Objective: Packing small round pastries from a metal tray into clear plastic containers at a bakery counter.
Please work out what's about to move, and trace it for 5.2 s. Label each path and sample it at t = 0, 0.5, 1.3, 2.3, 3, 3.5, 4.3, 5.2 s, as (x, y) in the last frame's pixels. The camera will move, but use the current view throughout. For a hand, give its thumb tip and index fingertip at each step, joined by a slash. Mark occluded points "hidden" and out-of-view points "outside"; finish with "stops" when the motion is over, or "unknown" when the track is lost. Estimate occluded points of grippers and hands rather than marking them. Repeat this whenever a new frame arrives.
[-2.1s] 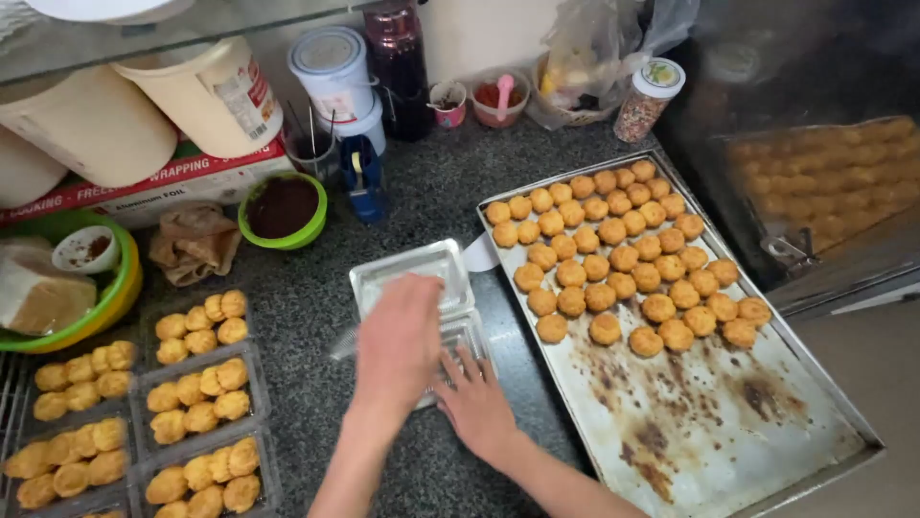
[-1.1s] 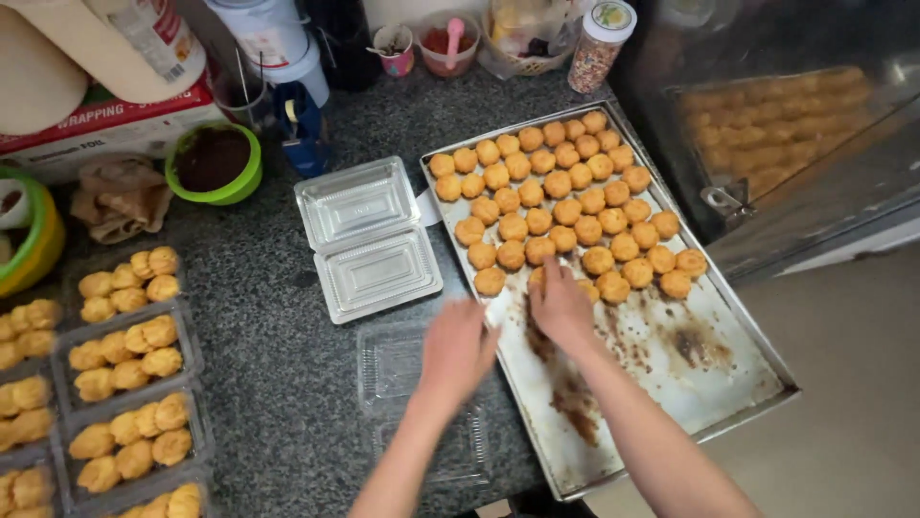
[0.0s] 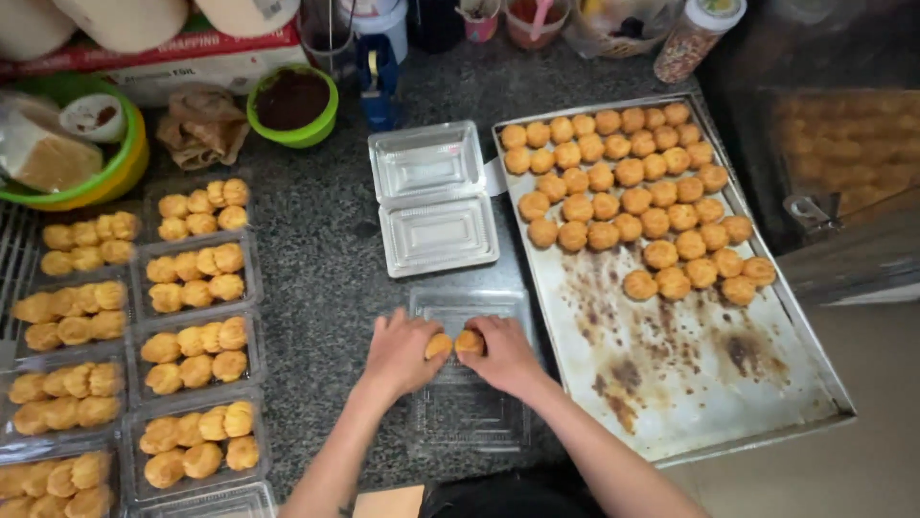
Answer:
round golden pastry: (437, 345) (473, 351) (433, 350) stops
round golden pastry: (640, 285) (640, 285) (633, 295) (440, 321) (432, 322) stops
round golden pastry: (673, 283) (673, 283) (669, 295) (496, 345) stops
round golden pastry: (542, 232) (542, 232) (542, 232) (542, 232) (536, 231) (496, 244) (468, 318) (460, 320)
round golden pastry: (572, 236) (572, 236) (572, 236) (572, 236) (572, 236) (569, 234) (609, 321) (708, 364)
left hand: (446, 355)/(441, 336) (490, 314)/(490, 292) (640, 305)/(637, 278) (441, 327)/(437, 314) (548, 252)/(550, 227) (512, 250)/(493, 220) (486, 326)/(463, 312) (690, 258)/(699, 236)
right hand: (457, 355)/(466, 329) (531, 316)/(543, 294) (662, 301)/(686, 283) (496, 352)/(494, 329) (591, 262)/(598, 249) (572, 251)/(561, 224) (602, 318)/(618, 316) (703, 362)/(703, 349)

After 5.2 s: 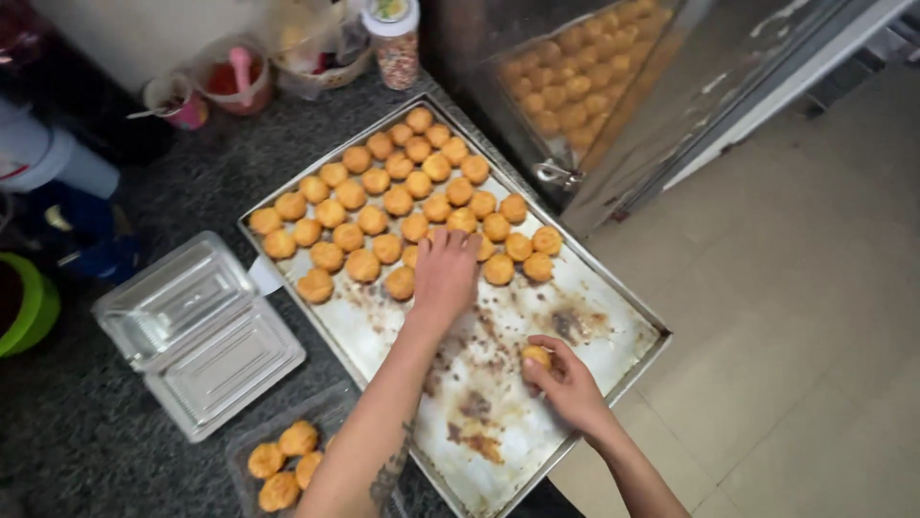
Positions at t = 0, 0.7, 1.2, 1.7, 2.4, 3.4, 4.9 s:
clear plastic clamshell container: (309, 468) (309, 468) (309, 468) (309, 468) (309, 468) (314, 503) (86, 454)
round golden pastry: (536, 357) (580, 339) (459, 360) (379, 406) (341, 409) (58, 372) (58, 372)
round golden pastry: (538, 268) (533, 265) (429, 371) (343, 425) (316, 420) (34, 387) (34, 387)
left hand: (477, 264)/(476, 239) (534, 285)/(542, 272) (437, 392)/(424, 354) (345, 450)/(331, 408) (305, 446)/(299, 418) (232, 493)/(215, 467) (129, 479)/(103, 457)
right hand: (526, 363)/(527, 344) (570, 348)/(579, 322) (451, 386)/(453, 339) (362, 445)/(363, 392) (336, 437)/(320, 406) (328, 447)/(324, 405) (150, 425)/(137, 422)

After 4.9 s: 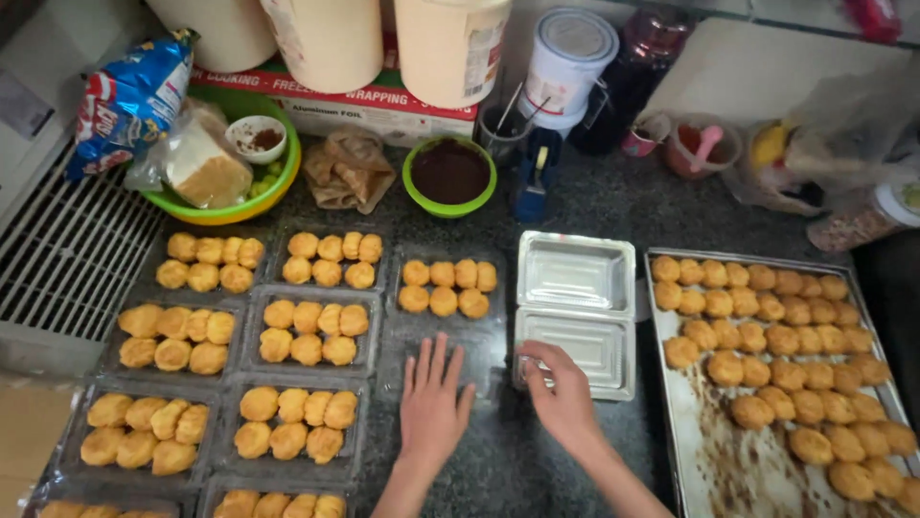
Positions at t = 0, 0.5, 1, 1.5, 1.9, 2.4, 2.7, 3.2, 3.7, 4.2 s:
clear plastic clamshell container: (446, 331) (439, 309) stops
clear plastic clamshell container: hidden hidden hidden hidden hidden (582, 319) (587, 323) (650, 317) (595, 509) outside
left hand: (475, 382)/(461, 347) (529, 370)/(520, 344) (563, 394)/(570, 377) (578, 389)/(577, 386) (580, 385)/(580, 385) (609, 354)/(594, 360) (626, 331)/(613, 335) (696, 364)/(681, 363) outside outside/(755, 511)
right hand: (531, 363)/(517, 350) (628, 368)/(628, 338) (665, 343)/(667, 313) (660, 350)/(657, 323) (661, 352)/(658, 322) (650, 365)/(656, 357) (592, 397)/(594, 374) (577, 420)/(579, 381) outside/(789, 505) (813, 460)/(823, 432)

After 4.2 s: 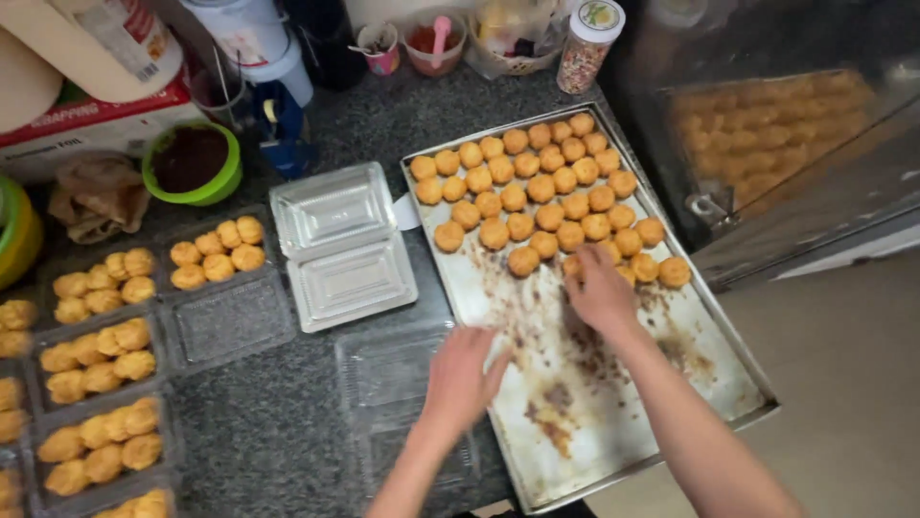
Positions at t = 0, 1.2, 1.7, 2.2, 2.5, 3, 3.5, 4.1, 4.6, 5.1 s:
round golden pastry: (523, 260) (373, 387) stops
round golden pastry: (574, 266) (411, 378) (405, 385) stops
round golden pastry: (543, 245) (543, 245) (543, 245) (543, 245) (548, 241) (540, 274) (368, 356) (370, 359) stops
round golden pastry: (621, 275) (621, 275) (621, 275) (621, 275) (621, 275) (610, 302) (444, 365) (438, 377) stops
round golden pastry: (643, 268) (643, 268) (643, 268) (643, 268) (643, 268) (643, 268) (643, 268) (643, 268) (649, 268) (628, 287)
left hand: (509, 355)/(499, 337) (381, 401)/(375, 362) (381, 383)/(376, 349) (515, 249)/(512, 232) (555, 254)/(548, 233) (552, 283)/(538, 248) (381, 364)/(358, 338) (389, 362)/(364, 353) (612, 275)/(603, 246) (621, 275)/(606, 257)
right hand: (570, 275)/(579, 248) (398, 391)/(402, 357) (395, 394)/(396, 360) (558, 299)/(570, 284) (629, 291)/(649, 273) (599, 307)/(624, 293) (433, 384)/(437, 351) (428, 385)/(429, 352) (648, 278)/(666, 250) (623, 288)/(637, 271)

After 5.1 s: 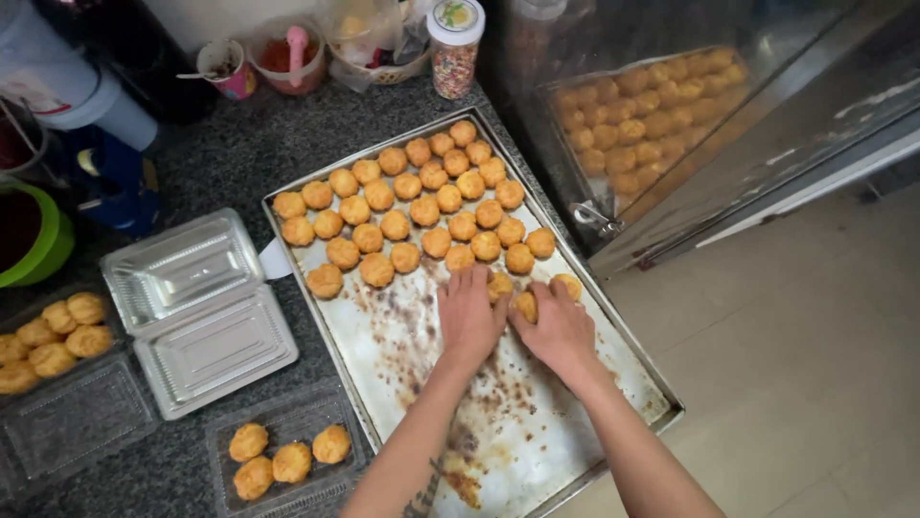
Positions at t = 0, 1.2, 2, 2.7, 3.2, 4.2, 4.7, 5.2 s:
clear plastic clamshell container: (292, 463) (292, 463) (292, 463) (292, 463) (292, 463) (292, 463) (283, 500) outside
round golden pastry: (499, 286) (289, 428) stops
round golden pastry: (525, 305) (484, 393) (527, 375) (539, 363) (391, 393) (321, 408) (90, 394) (90, 394)
round golden pastry: (519, 259) (519, 259) (519, 259) (512, 302) (358, 402) (284, 426) (70, 406) (70, 406)
left hand: (508, 300)/(490, 282) (293, 433)/(272, 412) (496, 277)/(489, 254) (523, 312)/(512, 282) (355, 420)/(348, 381) (260, 465)/(264, 428) (213, 510)/(212, 490) outside
right hand: (512, 313)/(528, 290) (467, 408)/(481, 375) (511, 386)/(526, 361) (539, 374)/(539, 345) (377, 422)/(375, 376) (310, 440)/(307, 407) (323, 443)/(324, 399) (172, 491)/(189, 453)

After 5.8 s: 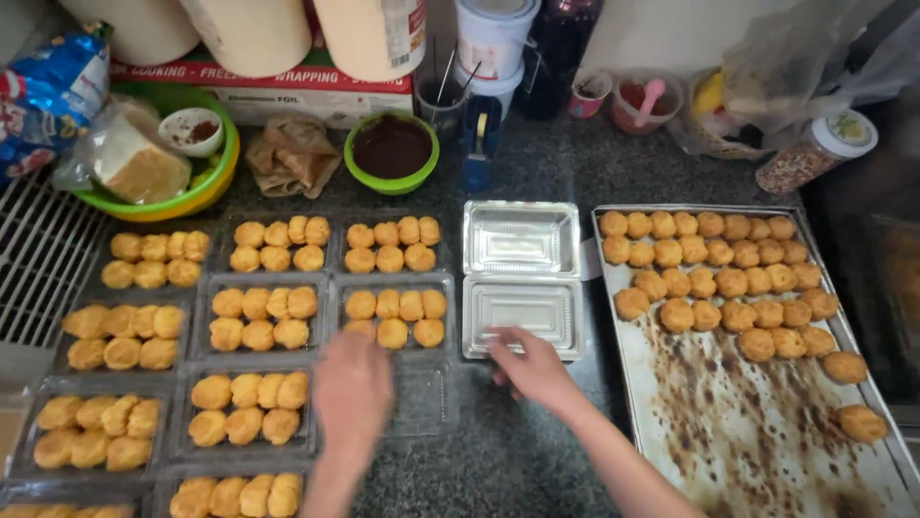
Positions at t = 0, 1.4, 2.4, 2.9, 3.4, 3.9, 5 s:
clear plastic clamshell container: hidden hidden (564, 273) (584, 264) (576, 373) (571, 447) (571, 447)
round golden pastry: (861, 423) (861, 423) (861, 423) (861, 423) (861, 423) (860, 429) (772, 449)
round golden pastry: (676, 315) (676, 315) (676, 315) (676, 315) (676, 315) (676, 315) (719, 328)
left hand: (375, 353)/(374, 347) (542, 376)/(524, 361) (561, 339)/(552, 348) (587, 257)/(583, 258) unknown
right hand: (492, 342)/(486, 334) (590, 388)/(583, 376) (579, 375)/(577, 363) (524, 384)/(534, 333) (723, 457)/(732, 442) (845, 435)/(891, 430) (780, 459)/(781, 438)

